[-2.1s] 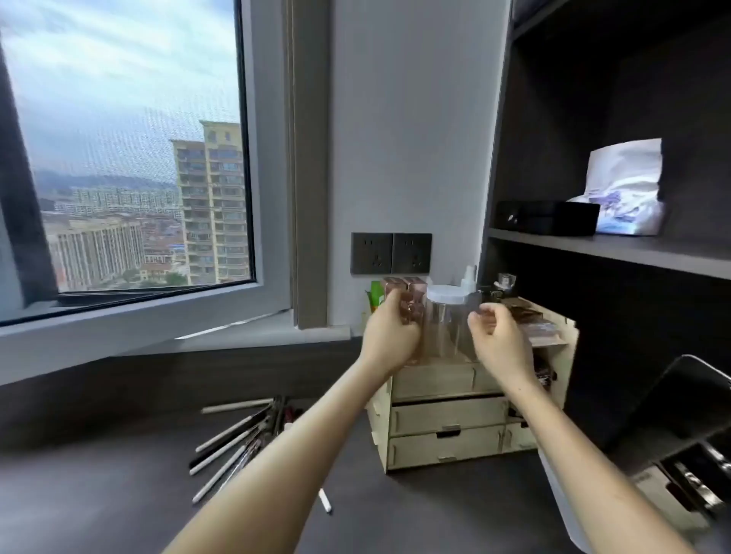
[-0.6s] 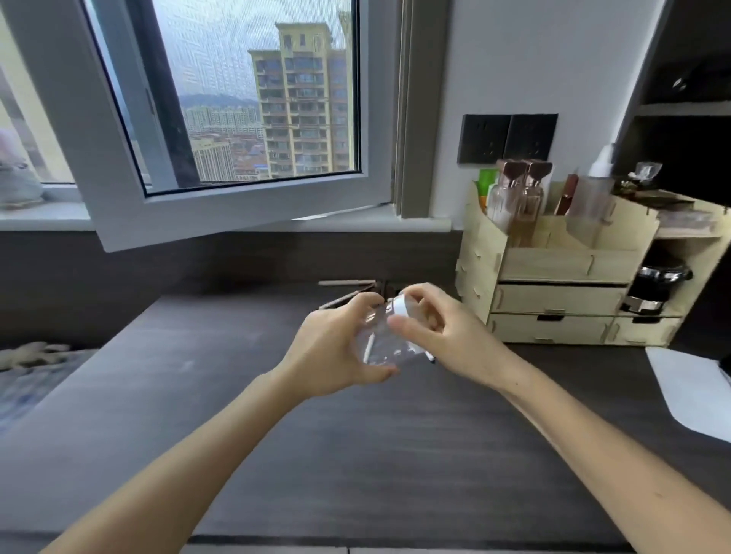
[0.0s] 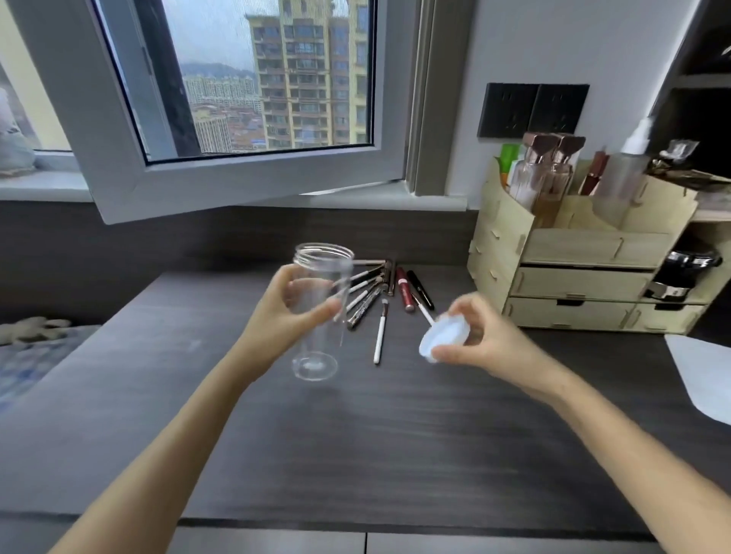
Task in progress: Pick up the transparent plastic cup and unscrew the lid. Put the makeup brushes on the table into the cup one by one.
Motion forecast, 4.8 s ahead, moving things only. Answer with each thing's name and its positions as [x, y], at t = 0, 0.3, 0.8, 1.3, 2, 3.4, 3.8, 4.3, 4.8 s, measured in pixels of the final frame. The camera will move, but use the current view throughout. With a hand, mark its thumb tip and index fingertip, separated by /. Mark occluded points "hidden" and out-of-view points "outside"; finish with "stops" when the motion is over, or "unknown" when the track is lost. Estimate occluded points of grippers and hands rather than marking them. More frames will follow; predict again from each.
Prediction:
transparent plastic cup: [319, 312] [297, 300] [287, 300] [292, 293] [321, 310] [309, 303] [294, 294] [291, 288] [299, 288]
white round lid: [444, 337] [434, 372] [426, 374] stops
red makeup pen: [404, 289] [404, 289] [405, 292] [404, 256] [329, 319] [321, 312] [307, 301] [305, 295] [311, 297]
glossy black makeup pen: [420, 290] [420, 290] [420, 290] [420, 290] [420, 290] [321, 309] [292, 311] stops
silver makeup pen: [392, 278] [392, 278] [392, 278] [392, 278] hidden hidden hidden [393, 278] [395, 236]
left hand: [346, 308]/[325, 278] [306, 282]/[287, 267] [311, 292]/[278, 269] [320, 297]/[288, 261] [341, 330]/[319, 278] [328, 319]/[300, 273] [312, 314]/[280, 267] [308, 308]/[274, 263] [316, 306]/[283, 263]
right hand: [429, 356]/[444, 317] [424, 398]/[439, 371] [398, 272]/[407, 268] [399, 250]/[401, 254] [344, 308]/[347, 312] [336, 307]/[338, 301] [373, 272]/[361, 268] [394, 272]/[401, 271] [390, 237]/[391, 234]

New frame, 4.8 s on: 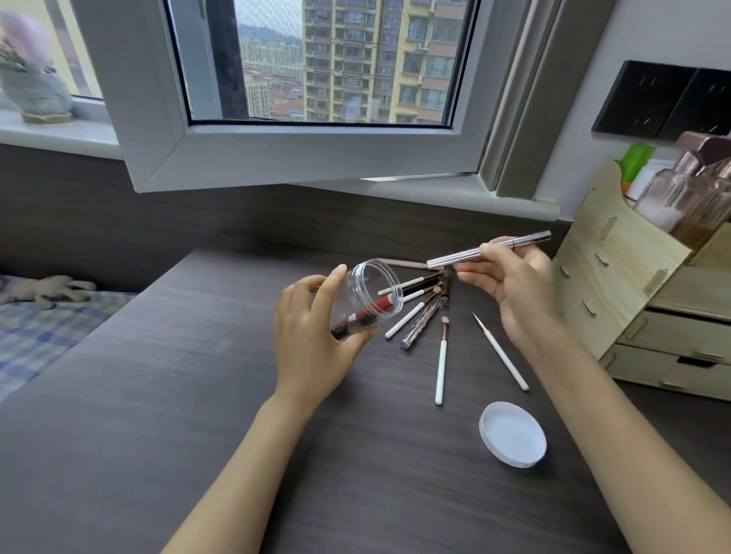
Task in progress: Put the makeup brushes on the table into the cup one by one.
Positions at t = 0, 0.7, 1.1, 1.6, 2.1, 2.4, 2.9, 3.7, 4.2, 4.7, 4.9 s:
transparent plastic cup: [358, 300] [350, 305] [333, 295] [351, 302] [354, 306] [353, 310] [356, 306] [339, 291] [375, 328] [365, 316] [359, 305]
red makeup pen: [368, 311] [365, 314] [350, 299] [361, 309] [367, 317] hidden hidden [355, 294] [369, 308] [384, 323] [375, 314]
silver makeup pen: [489, 250] [347, 330] [331, 320] [344, 327] [351, 331] [350, 335] [351, 331] [337, 316] [370, 353] [360, 342] [352, 332]
gold makeup pen with clear cap: [447, 286] [446, 287] [445, 288] [460, 271] [430, 272] [380, 303] [369, 310] [335, 307] hidden hidden hidden
patterned silver makeup pen: [420, 324] [420, 324] [420, 324] [420, 324] [420, 324] [420, 324] [420, 324] [419, 293] [400, 327] [384, 310] [364, 310]
left hand: [374, 325]/[341, 266] [367, 328]/[332, 270] [353, 318]/[310, 264] [364, 323]/[332, 267] [370, 330]/[337, 273] [373, 330]/[337, 272] [373, 329]/[340, 270] [361, 313]/[319, 258] [392, 356]/[373, 287] [385, 344]/[357, 278] [378, 332]/[343, 270]
right hand: [478, 250]/[485, 248] [418, 296]/[409, 299] [447, 272]/[448, 280] [457, 266]/[456, 271] [413, 288]/[424, 270] [372, 314]/[363, 305] [395, 311]/[383, 294] [433, 304]/[431, 298] [403, 331]/[401, 322] [393, 305]/[398, 294] [414, 271]/[402, 272]

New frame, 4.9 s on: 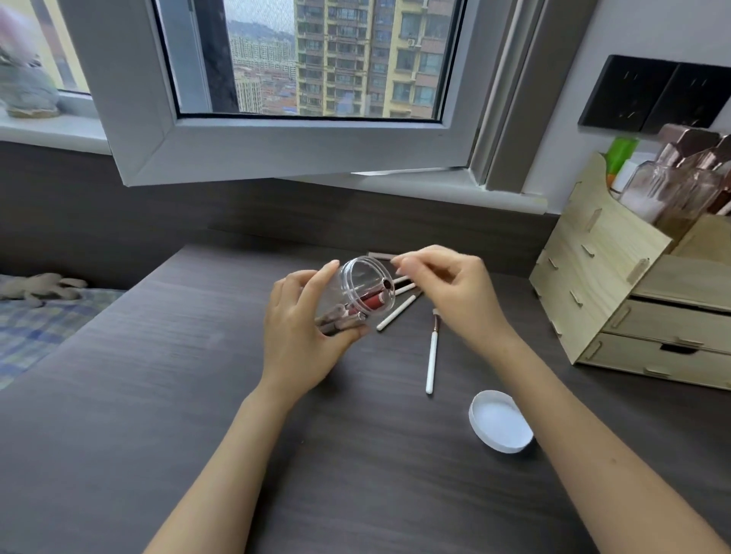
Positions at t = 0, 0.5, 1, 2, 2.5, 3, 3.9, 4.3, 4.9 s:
transparent plastic cup: [349, 297] [329, 281] [335, 284] [348, 300] [316, 300] [337, 311] [363, 327] stops
red makeup pen: [365, 305] [343, 288] [352, 292] [368, 306] [330, 314] [339, 321] [360, 338] stops
glossy black makeup pen: hidden hidden hidden hidden hidden [323, 331] [344, 350] stops
patterned silver makeup pen: [354, 302] [325, 291] [330, 293] hidden hidden hidden hidden hidden hidden
pale pink makeup pencil: [386, 256] [396, 255] [394, 231] [348, 311] hidden hidden hidden hidden hidden
slim black makeup pencil: [391, 283] [391, 283] [391, 283] [391, 283] [391, 283] [381, 291] [393, 242] [374, 282] hidden
white fine-tipped makeup brush: [488, 341] [488, 341] [488, 341] [488, 341] [488, 341] [488, 341] [488, 341] [488, 341] [485, 308]
left hand: [368, 323]/[334, 262] [350, 303]/[308, 250] [356, 304]/[318, 251] [365, 331]/[332, 265] [346, 303]/[304, 258] [353, 326]/[334, 281] [370, 347]/[369, 298] [371, 348]/[369, 299] [376, 348]/[371, 297]
right hand: [403, 262]/[392, 264] [424, 258]/[425, 255] [423, 234]/[420, 237] [415, 279]/[410, 287] [411, 282]/[400, 277] [400, 279]/[395, 279] [404, 245]/[384, 246] [377, 251]/[369, 245] [485, 288]/[487, 311]

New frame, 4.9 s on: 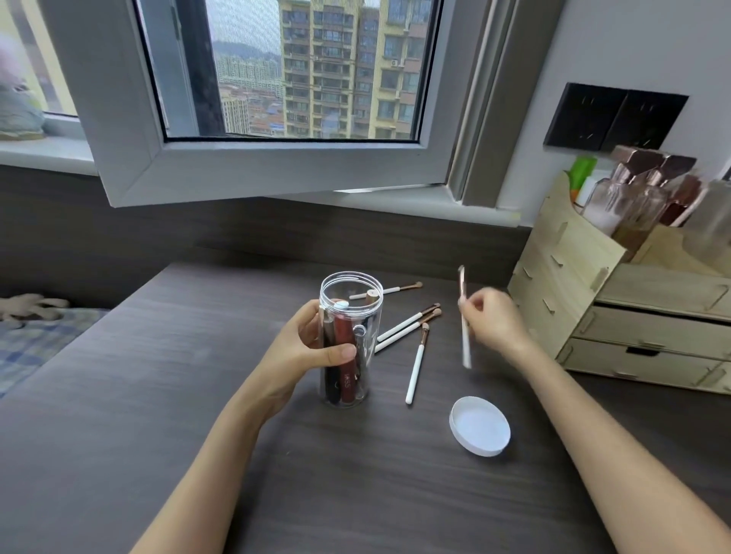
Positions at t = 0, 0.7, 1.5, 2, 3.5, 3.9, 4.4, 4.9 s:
white fine-tipped makeup brush: [464, 318] [364, 300] hidden hidden hidden hidden hidden hidden
white makeup brush with copper ferrule: [417, 363] [417, 363] [432, 338] [362, 265] [354, 317] [354, 319] hidden hidden
white makeup brush with tan bristles: [387, 290] [387, 290] [387, 290] hidden [382, 285] [461, 244] [346, 332] [349, 331]
right hand: [463, 298]/[466, 320] [364, 280]/[354, 282] [440, 302]/[439, 322] [363, 247]/[368, 254] [401, 281]/[394, 277] [488, 210]/[476, 226] [348, 285]/[342, 281] [431, 323]/[423, 324]

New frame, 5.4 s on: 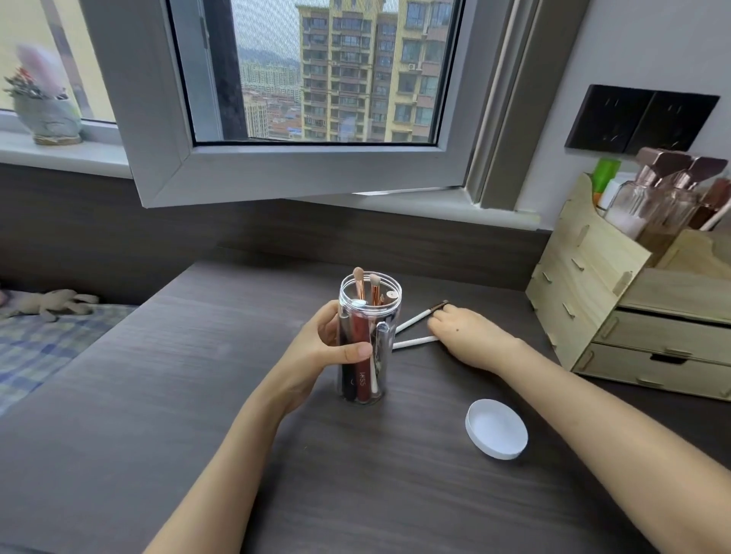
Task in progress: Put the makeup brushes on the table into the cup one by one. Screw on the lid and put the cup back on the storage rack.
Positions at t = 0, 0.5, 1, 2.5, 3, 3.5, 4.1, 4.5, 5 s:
white round lid: [496, 430] [496, 430] [496, 430] [496, 430] [496, 430] [492, 430] [376, 289] [377, 294] [377, 295]
white makeup brush with tan bristles: [367, 330] [367, 331] hidden [369, 332] [372, 340] [376, 349] hidden hidden hidden
white makeup brush with copper ferrule: [426, 339] [448, 275] [361, 324] hidden hidden hidden hidden hidden hidden
white makeup brush with dark tip: [419, 318] [419, 318] [419, 318] [377, 273] hidden hidden hidden hidden hidden
right hand: [445, 325]/[438, 327] [465, 271]/[445, 269] [358, 295]/[370, 296] [362, 233]/[375, 242] [349, 286]/[328, 253] [465, 456]/[447, 397] [377, 299]/[402, 287] [349, 308]/[390, 285] [408, 256]/[396, 209]

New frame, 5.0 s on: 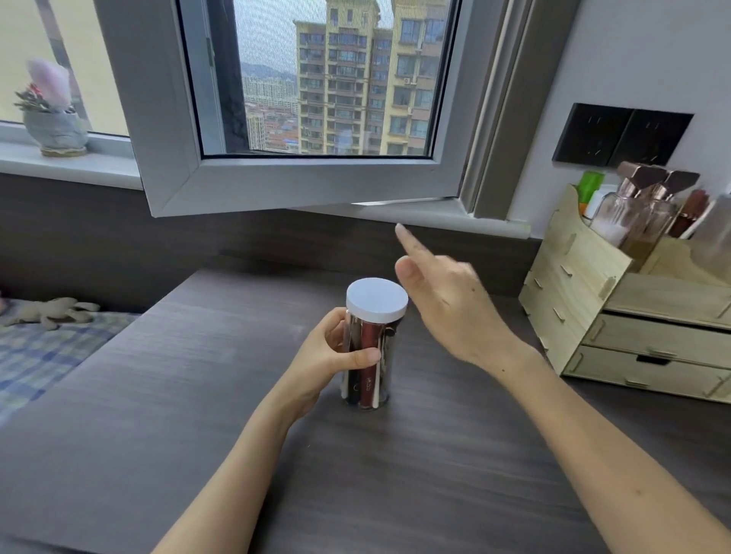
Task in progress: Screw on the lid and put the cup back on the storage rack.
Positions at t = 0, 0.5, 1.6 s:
transparent plastic cup: [369, 351] [375, 355] outside
white round lid: [377, 299] [383, 303] outside
left hand: [382, 358]/[373, 315] [387, 363]/[378, 324] outside
right hand: [407, 261]/[395, 219] [361, 314]/[366, 281] [681, 251]/outside

